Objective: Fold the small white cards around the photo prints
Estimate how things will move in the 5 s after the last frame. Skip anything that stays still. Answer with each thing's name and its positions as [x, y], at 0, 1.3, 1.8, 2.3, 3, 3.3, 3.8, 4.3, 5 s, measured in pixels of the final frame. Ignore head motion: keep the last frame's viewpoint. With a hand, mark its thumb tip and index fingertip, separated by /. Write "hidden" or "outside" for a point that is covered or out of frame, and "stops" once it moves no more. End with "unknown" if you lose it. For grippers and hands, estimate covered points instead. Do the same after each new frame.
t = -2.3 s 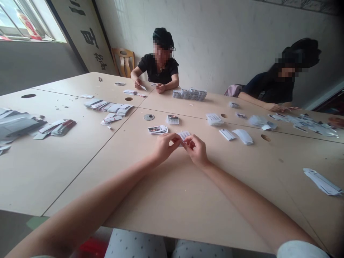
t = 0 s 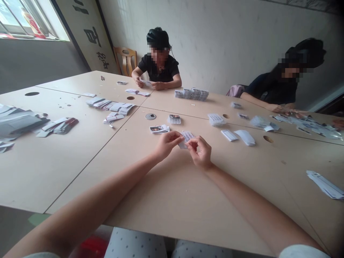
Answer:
left hand: [185, 138]/[183, 141] [181, 138]/[181, 141] [179, 137]/[179, 140] [179, 134]/[177, 138] [183, 139]/[182, 143] [184, 140]/[183, 143] [183, 138]/[181, 141] [183, 136]/[180, 140] [180, 135]/[177, 139]
right hand: [188, 144]/[188, 146] [185, 145]/[186, 147] [185, 146]/[184, 148] [190, 141]/[189, 141] [186, 142]/[185, 144] [185, 142]/[185, 145] [187, 142]/[186, 145] [190, 140]/[190, 143] [197, 132]/[196, 135]

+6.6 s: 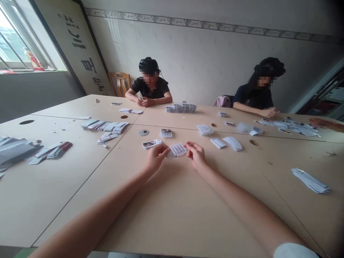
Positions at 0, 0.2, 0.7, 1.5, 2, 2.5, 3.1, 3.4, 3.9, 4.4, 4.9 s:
right hand: [187, 145]/[187, 144] [187, 145]/[187, 144] [187, 146]/[187, 144] [185, 147]/[185, 146] [184, 148]/[184, 148] [182, 149]/[183, 149] [183, 147]/[182, 146] [183, 146]/[182, 146] [180, 149]/[182, 148] [183, 148]/[187, 148] [185, 146]/[191, 147]

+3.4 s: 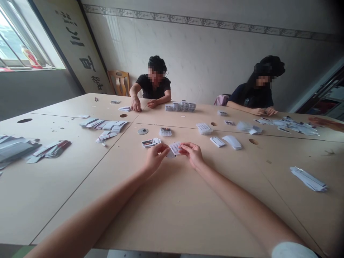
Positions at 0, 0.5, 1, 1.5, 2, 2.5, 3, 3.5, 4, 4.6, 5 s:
left hand: [170, 148]/[168, 151] [170, 148]/[168, 152] [170, 148]/[168, 152] [170, 148]/[168, 151] [170, 149]/[168, 152] [171, 149]/[169, 152] [170, 147]/[168, 149] [171, 151]/[169, 149] [171, 151]/[172, 150] [172, 151]/[174, 148] [169, 150]/[173, 146]
right hand: [182, 145]/[182, 145] [180, 148]/[182, 147] [182, 147]/[187, 147] [185, 145]/[190, 146] [186, 144]/[189, 144] [186, 144]/[193, 138] [182, 145]/[178, 148] [177, 151]/[176, 149] [178, 149]/[177, 149] stops

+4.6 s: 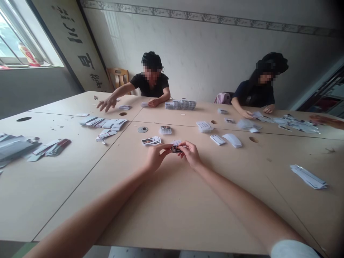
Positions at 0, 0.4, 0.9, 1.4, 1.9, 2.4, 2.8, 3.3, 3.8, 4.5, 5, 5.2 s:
clear plastic case with rows of small items: [177, 145] [177, 145] [177, 145] [177, 145] [178, 147] [173, 148] [171, 152] [173, 153] stops
small white label card with photo print: [176, 148] [175, 148] [174, 148] [182, 144] [190, 132] [186, 134] [185, 138] [185, 138] [185, 139] [184, 140] stops
left hand: [171, 149]/[174, 146] [168, 148]/[173, 145] [169, 148]/[172, 144] [166, 148]/[170, 143] [167, 149]/[170, 145] [169, 154]/[171, 144] [173, 161]/[172, 145] stops
right hand: [179, 146]/[179, 147] [179, 146]/[179, 146] [178, 146]/[177, 146] [182, 144]/[186, 142] [175, 152]/[187, 132] [176, 152]/[183, 134] [180, 149]/[185, 137] [180, 150]/[185, 138] [180, 149]/[187, 138] [181, 149]/[187, 139] stops

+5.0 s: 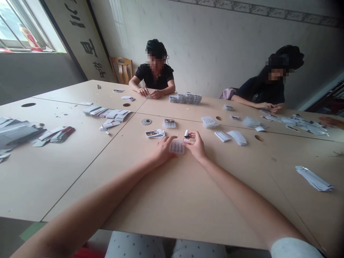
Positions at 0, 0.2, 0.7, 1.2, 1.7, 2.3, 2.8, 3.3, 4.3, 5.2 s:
right hand: [184, 143]/[189, 135] [185, 141]/[189, 135] [184, 143]/[188, 136] [185, 143]/[188, 136] [183, 144]/[189, 134] [183, 143]/[188, 134] [184, 141]/[189, 135] [184, 143]/[187, 135] [185, 143]/[188, 134] [195, 133]/[193, 134]

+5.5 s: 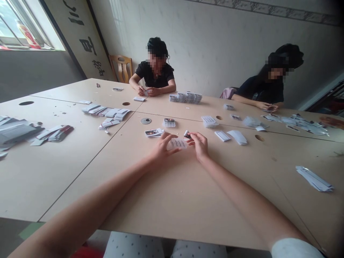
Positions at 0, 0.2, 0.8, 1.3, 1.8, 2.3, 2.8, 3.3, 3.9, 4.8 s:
clear plastic case with rows of small items: [178, 143] [177, 140] [176, 138] [176, 140] [176, 140] [170, 140] [171, 143] stops
left hand: [180, 148]/[178, 138] [174, 136]/[175, 141] [175, 138]/[175, 144] [174, 138]/[175, 142] [175, 137]/[174, 143] [170, 134]/[171, 137] [173, 137]/[175, 137] [167, 130]/[175, 136] [174, 139]/[174, 131] [173, 139]/[173, 138]
right hand: [191, 134]/[188, 135] [189, 136]/[187, 136] [187, 138]/[189, 132] [185, 138]/[190, 137] [186, 139]/[193, 134] [188, 136]/[188, 134] [185, 138]/[189, 138] [187, 136]/[189, 137] [188, 136]/[188, 133] [184, 138]/[187, 140]

